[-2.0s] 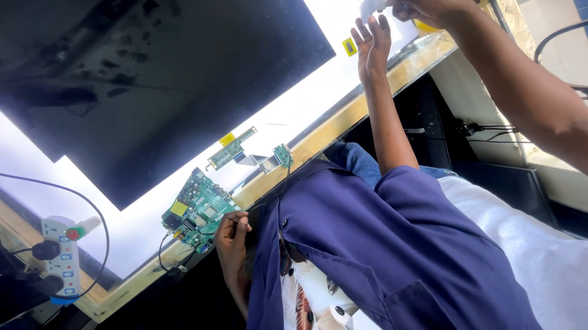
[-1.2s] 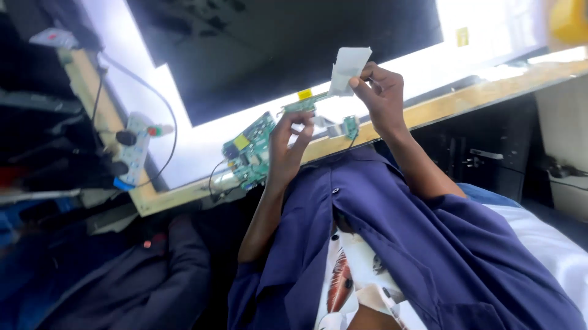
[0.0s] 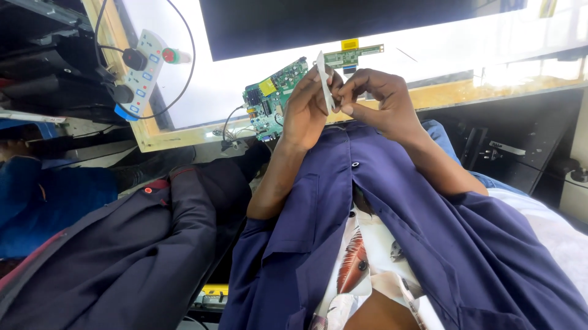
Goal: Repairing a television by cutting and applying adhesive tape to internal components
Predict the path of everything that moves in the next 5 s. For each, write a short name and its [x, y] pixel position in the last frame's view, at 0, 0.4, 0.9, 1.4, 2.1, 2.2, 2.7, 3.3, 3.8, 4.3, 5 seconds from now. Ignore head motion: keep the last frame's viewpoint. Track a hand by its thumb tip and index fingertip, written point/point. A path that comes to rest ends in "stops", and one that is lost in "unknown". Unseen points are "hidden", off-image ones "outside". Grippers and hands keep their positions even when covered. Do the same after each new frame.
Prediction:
white adhesive tape sheet: [325, 82] [312, 89] [308, 93] [307, 94] [310, 95] [309, 96] [298, 85] [301, 88] [302, 87] [289, 81] [324, 85]
left hand: [320, 76]/[333, 81] [306, 79]/[319, 90] [301, 87]/[317, 93] [302, 86]/[317, 87] [305, 86]/[318, 89] [303, 86]/[315, 92] [288, 78]/[303, 88] [291, 75]/[304, 88] [289, 70]/[302, 84] [280, 66]/[296, 81] [325, 71]/[341, 45]
right hand: [339, 108]/[341, 97] [326, 106]/[327, 101] [322, 105]/[323, 104] [322, 105]/[326, 108] [328, 104]/[328, 110] [328, 106]/[327, 112] [319, 119]/[324, 130] [314, 102]/[317, 106] [315, 104]/[316, 112] [327, 107]/[327, 104] [321, 97]/[328, 79]

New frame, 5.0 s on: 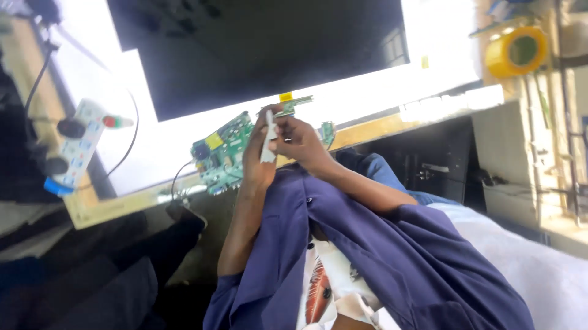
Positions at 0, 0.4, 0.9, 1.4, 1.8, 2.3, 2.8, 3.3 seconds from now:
white adhesive tape sheet: [269, 138] [279, 124] [293, 130] [296, 136] [293, 143] [293, 136] [288, 135] [269, 136]
left hand: [267, 126]/[278, 103] [261, 145]/[258, 140] [281, 147]/[276, 148] [271, 160]/[272, 160] [272, 163]/[272, 164] [273, 168]/[278, 160] [274, 162]/[278, 163] [262, 169]/[265, 171]
right hand: [268, 148]/[272, 132] [273, 137]/[282, 135] [284, 143]/[284, 140] [283, 152]/[291, 152] [283, 161]/[292, 164] [281, 154]/[292, 156] [281, 153]/[282, 151] [273, 165]/[267, 150]

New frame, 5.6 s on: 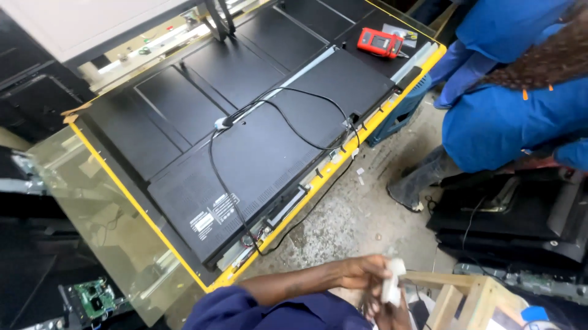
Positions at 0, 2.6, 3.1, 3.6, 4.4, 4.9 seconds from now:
white adhesive tape sheet: [392, 280] hidden hidden hidden outside outside
black and yellow scissors: [404, 37] hidden hidden [390, 135] [309, 222] [301, 297]
right hand: [401, 284]/[374, 295] [419, 31]/[409, 30] [406, 95]/[393, 105] [399, 111]/[381, 120] [337, 237]/[328, 261] outside

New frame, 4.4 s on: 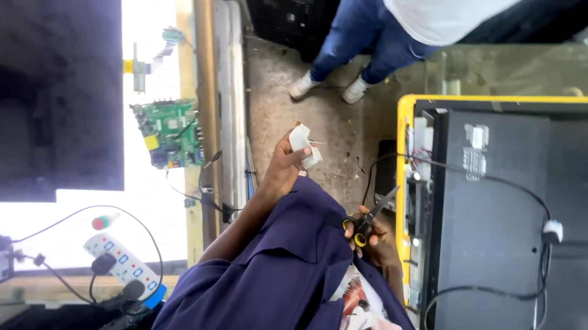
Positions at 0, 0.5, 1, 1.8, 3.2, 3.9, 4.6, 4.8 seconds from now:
white adhesive tape sheet: [304, 146] [247, 123] [209, 97] [109, 87] [90, 55] [89, 55] [91, 54] [114, 77]
black and yellow scissors: [368, 218] [321, 146] [285, 90] [167, 73] [150, 35] [150, 39] [153, 38] [166, 52]
left hand: [314, 153]/[308, 137] [254, 119]/[242, 117] [218, 89]/[202, 89] [111, 76]/[102, 85] [90, 37]/[84, 64] [91, 37]/[82, 62] [93, 37]/[87, 64] [115, 59]/[109, 84]
right hand: [376, 240]/[361, 210] [330, 163]/[308, 140] [304, 105]/[276, 106] [186, 82]/[176, 90] [170, 36]/[157, 54] [171, 41]/[160, 55] [174, 38]/[167, 53] [191, 44]/[182, 64]

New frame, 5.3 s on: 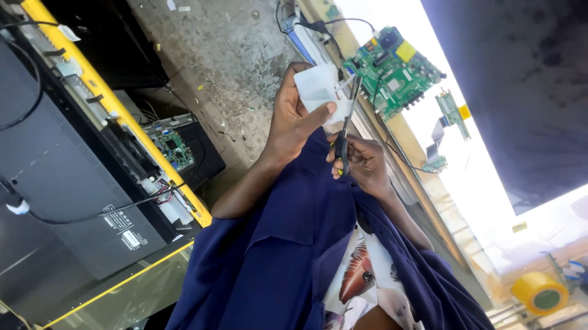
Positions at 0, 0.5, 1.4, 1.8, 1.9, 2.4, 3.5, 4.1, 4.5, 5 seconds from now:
white adhesive tape sheet: [321, 91] [218, 78] [242, 66] [245, 67] [245, 68] [249, 71] [256, 73] [268, 73] [276, 76] [281, 78]
black and yellow scissors: [345, 133] [276, 111] [276, 107] [280, 109] [280, 109] [283, 112] [288, 114] [296, 120] [300, 122] [305, 120]
left hand: [334, 104]/[316, 80] [230, 83]/[215, 66] [253, 76]/[240, 56] [257, 79]/[244, 58] [259, 79]/[244, 58] [261, 83]/[247, 61] [270, 85]/[254, 62] [282, 85]/[269, 61] [289, 87]/[278, 62] [294, 89]/[284, 62]
right hand: [332, 164]/[329, 141] [272, 141]/[268, 119] [273, 144]/[266, 115] [275, 144]/[269, 119] [274, 144]/[270, 120] [276, 146]/[272, 125] [280, 147]/[276, 125] [290, 156]/[285, 114] [294, 159]/[289, 113] [297, 154]/[292, 127]

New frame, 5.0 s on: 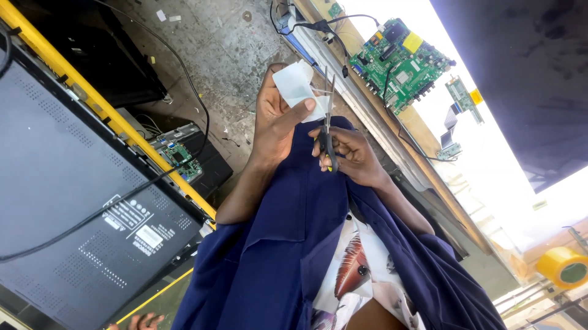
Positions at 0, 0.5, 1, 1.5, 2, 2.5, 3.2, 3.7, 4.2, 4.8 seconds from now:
white adhesive tape sheet: [299, 89] [306, 89] [321, 88] [363, 87] [485, 190] [521, 201] [561, 227] [581, 233] [564, 239] [568, 242]
black and yellow scissors: [327, 128] [334, 128] [346, 128] [392, 142] [543, 215] [543, 220] [534, 222] outside stops
small snippet of tape: hidden hidden hidden hidden hidden [549, 189] [585, 223] outside outside [584, 229]
left hand: [314, 99]/[299, 72] [319, 99]/[306, 73] [337, 101]/[324, 72] [364, 96]/[365, 81] [520, 184]/[523, 181] [550, 189]/[544, 189] [578, 222]/[582, 219] outside outside/[577, 227] outside/[587, 229]
right hand: [321, 162]/[311, 135] [326, 158]/[319, 136] [336, 157]/[329, 134] [376, 173]/[368, 147] [527, 246]/[508, 224] [535, 252]/[498, 225] [515, 224]/[528, 229] outside outside [583, 235]/[573, 233]

